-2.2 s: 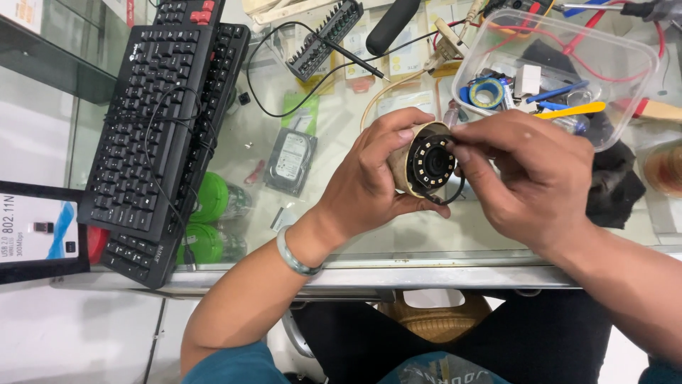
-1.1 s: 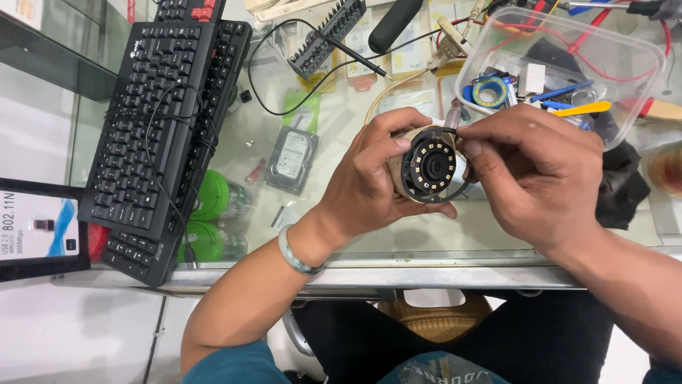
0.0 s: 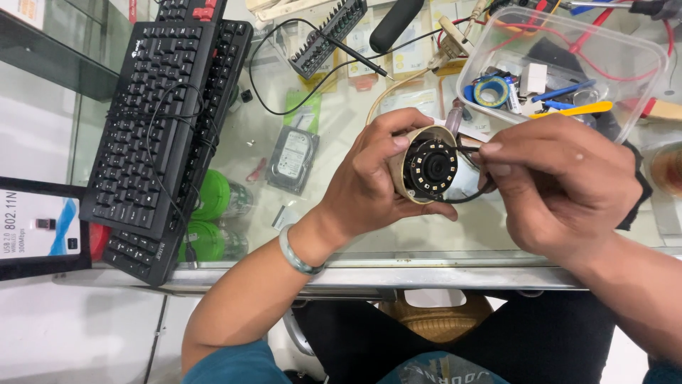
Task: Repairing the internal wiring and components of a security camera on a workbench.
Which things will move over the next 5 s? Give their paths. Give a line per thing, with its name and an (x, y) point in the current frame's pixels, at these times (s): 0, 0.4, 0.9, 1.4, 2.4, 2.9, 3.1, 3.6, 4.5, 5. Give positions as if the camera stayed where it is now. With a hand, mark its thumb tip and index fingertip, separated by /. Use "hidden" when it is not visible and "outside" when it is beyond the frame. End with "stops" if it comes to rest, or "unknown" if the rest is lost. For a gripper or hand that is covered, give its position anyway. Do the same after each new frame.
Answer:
cream security camera body: (426, 164) (427, 165) (424, 164) (421, 161) (420, 154) (417, 150) (418, 152) (418, 150) (418, 150) (359, 97)
black rubber sealing ring: (456, 174) (436, 163) (434, 158) (439, 153) (442, 137) (462, 133) (453, 135) (444, 143) (446, 152) (494, 113)
left hand: (455, 215)/(402, 145) (454, 216)/(404, 146) (452, 215)/(404, 146) (448, 202)/(399, 142) (452, 206)/(403, 130) (453, 208)/(402, 122) (456, 206)/(405, 122) (454, 199)/(406, 121) (450, 189)/(406, 123) (403, 142)/(331, 62)
right hand: (496, 152)/(493, 152) (469, 136)/(466, 128) (474, 136)/(453, 136) (426, 195)/(448, 135) (446, 171)/(451, 167) (488, 142)/(499, 147) (471, 153)/(484, 154) (458, 158)/(470, 167) (436, 173)/(446, 171) (517, 97)/(523, 104)

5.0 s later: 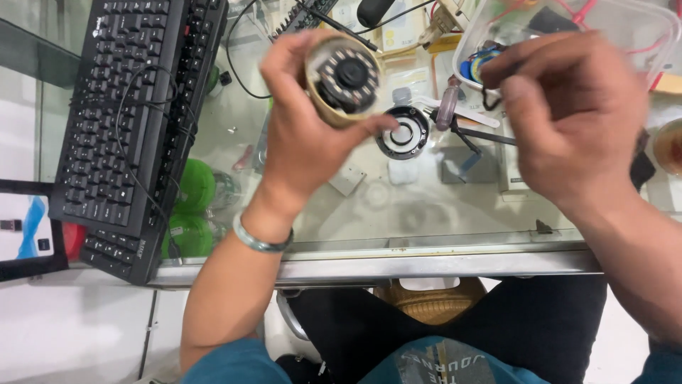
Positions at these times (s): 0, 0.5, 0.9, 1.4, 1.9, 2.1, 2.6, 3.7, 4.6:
cream security camera body: (343, 79) (319, 93) (306, 90) (311, 86) (311, 87) (312, 88) (313, 88) (312, 97) (313, 97)
black rubber sealing ring: (491, 94) (422, 100) (400, 125) (383, 135) (411, 93) (400, 121) (396, 136) (402, 136) hidden
black round camera front cover: (403, 132) (403, 132) (403, 132) (403, 132) (403, 132) (403, 132) (403, 132) (401, 137) (393, 143)
left hand: (393, 128)/(310, 39) (356, 141)/(297, 31) (348, 143)/(298, 45) (353, 136)/(294, 33) (353, 137)/(296, 34) (352, 139)/(294, 36) (355, 141)/(297, 36) (356, 149)/(307, 54) (359, 155)/(300, 31)
right hand: (516, 75)/(523, 82) (436, 108)/(438, 112) (407, 148)/(401, 146) (415, 145)/(401, 142) (433, 105)/(427, 102) (409, 153)/(400, 148) (404, 167)/(393, 160) (406, 108)/(402, 111) (388, 172)/(374, 124)

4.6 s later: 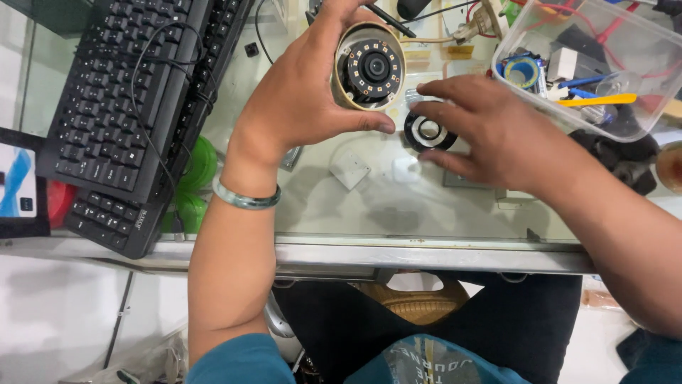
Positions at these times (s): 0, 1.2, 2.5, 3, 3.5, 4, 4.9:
cream security camera body: (369, 67) (367, 66) (369, 62) (377, 61) (378, 64) (379, 101) (304, 20)
black round camera front cover: (429, 128) (434, 130) (457, 108) (450, 103) (450, 105) (484, 79) (527, 43)
left hand: (403, 133)/outside (400, 131)/(374, 24) (395, 116)/outside (409, 108)/outside (411, 113)/outside (391, 170)/(402, 30) (351, 65)/outside
right hand: (419, 157)/(414, 107) (425, 170)/(424, 100) (452, 149)/(508, 69) (442, 147)/(499, 65) (441, 148)/(498, 69) (472, 123)/(511, 42) (501, 100)/outside

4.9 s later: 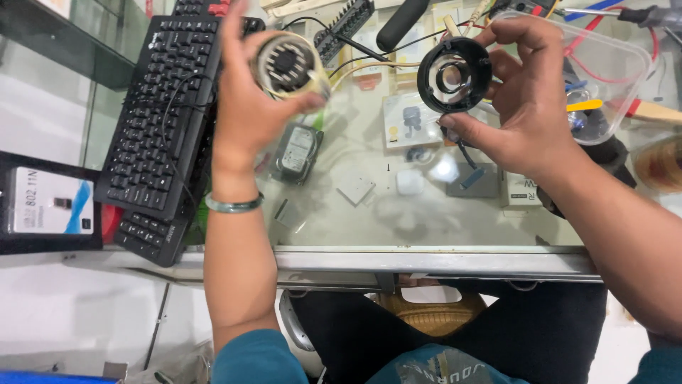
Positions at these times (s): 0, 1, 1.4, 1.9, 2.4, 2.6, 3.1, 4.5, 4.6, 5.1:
cream security camera body: (288, 68) (216, 63) (218, 63) (217, 65) (215, 67) (215, 67) (214, 67) (276, 50) (283, 62) (326, 93)
black round camera front cover: (454, 76) (426, 101) (423, 103) (417, 118) (418, 120) (418, 121) (419, 121) (430, 119) (429, 116) (439, 101)
left hand: (330, 98)/(241, 4) (202, 35)/(112, 37) (211, 39)/(115, 44) (212, 42)/(118, 51) (209, 41)/(115, 51) (210, 43)/(116, 51) (209, 41)/(114, 51) (318, 74)/(260, 24) (323, 91)/(264, 28) (358, 139)/(310, 57)
right hand: (448, 121)/(498, 36) (426, 141)/(461, 56) (423, 144)/(460, 59) (412, 145)/(421, 93) (414, 144)/(415, 100) (412, 143)/(415, 98) (414, 144)/(422, 93) (434, 161)/(457, 76) (435, 159)/(454, 77) (436, 142)/(465, 68)

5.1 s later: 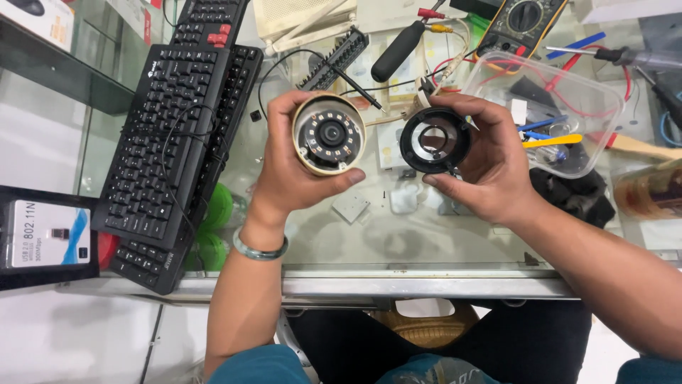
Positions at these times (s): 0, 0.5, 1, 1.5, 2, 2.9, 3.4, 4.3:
cream security camera body: (328, 134) (343, 144) (355, 153) (368, 157) (364, 142) (364, 145) (364, 146) (380, 154)
black round camera front cover: (435, 140) (435, 146) (431, 144) (433, 125) (424, 123) (424, 126) (423, 125) (439, 134)
left hand: (359, 177)/(313, 100) (368, 190)/(332, 108) (378, 201)/(353, 118) (386, 205)/(367, 125) (381, 187)/(363, 115) (381, 191)/(364, 120) (381, 193)/(361, 120) (393, 199)/(382, 128)
right hand: (432, 178)/(459, 111) (441, 199)/(467, 120) (433, 191)/(463, 120) (427, 168)/(454, 96) (447, 150)/(445, 94) (439, 156)/(444, 97) (444, 152)/(447, 93) (440, 141)/(451, 98)

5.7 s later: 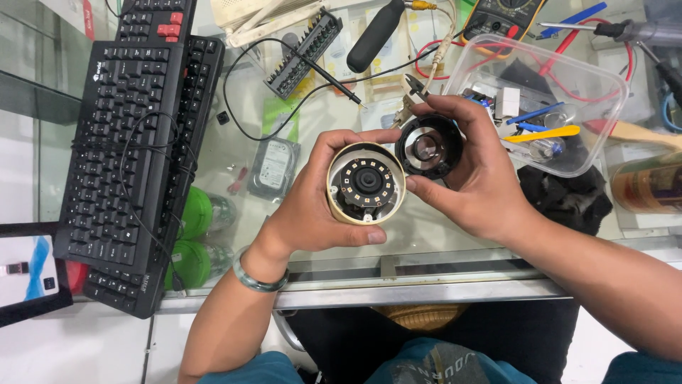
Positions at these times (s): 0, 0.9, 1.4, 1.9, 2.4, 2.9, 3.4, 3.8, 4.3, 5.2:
cream security camera body: (365, 183) (362, 178) (215, 101) stops
black round camera front cover: (428, 146) (429, 146) (433, 143) (432, 144) (425, 150) (420, 157) (416, 168) (407, 168) (401, 167) (373, 198)
left hand: (383, 237)/(364, 147) (379, 229)/(361, 143) (218, 113)/(159, 66) (197, 92)/(115, 73) (201, 95)/(116, 75) (199, 101)/(126, 91) (386, 201)/(380, 142) (385, 190)/(382, 144) (361, 176)/(375, 142) (343, 157)/(412, 189)
right hand: (410, 179)/(431, 102) (403, 177)/(431, 103) (406, 173)/(437, 96) (406, 173)/(436, 95) (401, 182)/(428, 100) (396, 193)/(424, 105) (397, 202)/(426, 123) (392, 210)/(422, 123) (402, 205)/(434, 121) (385, 229)/(385, 160)

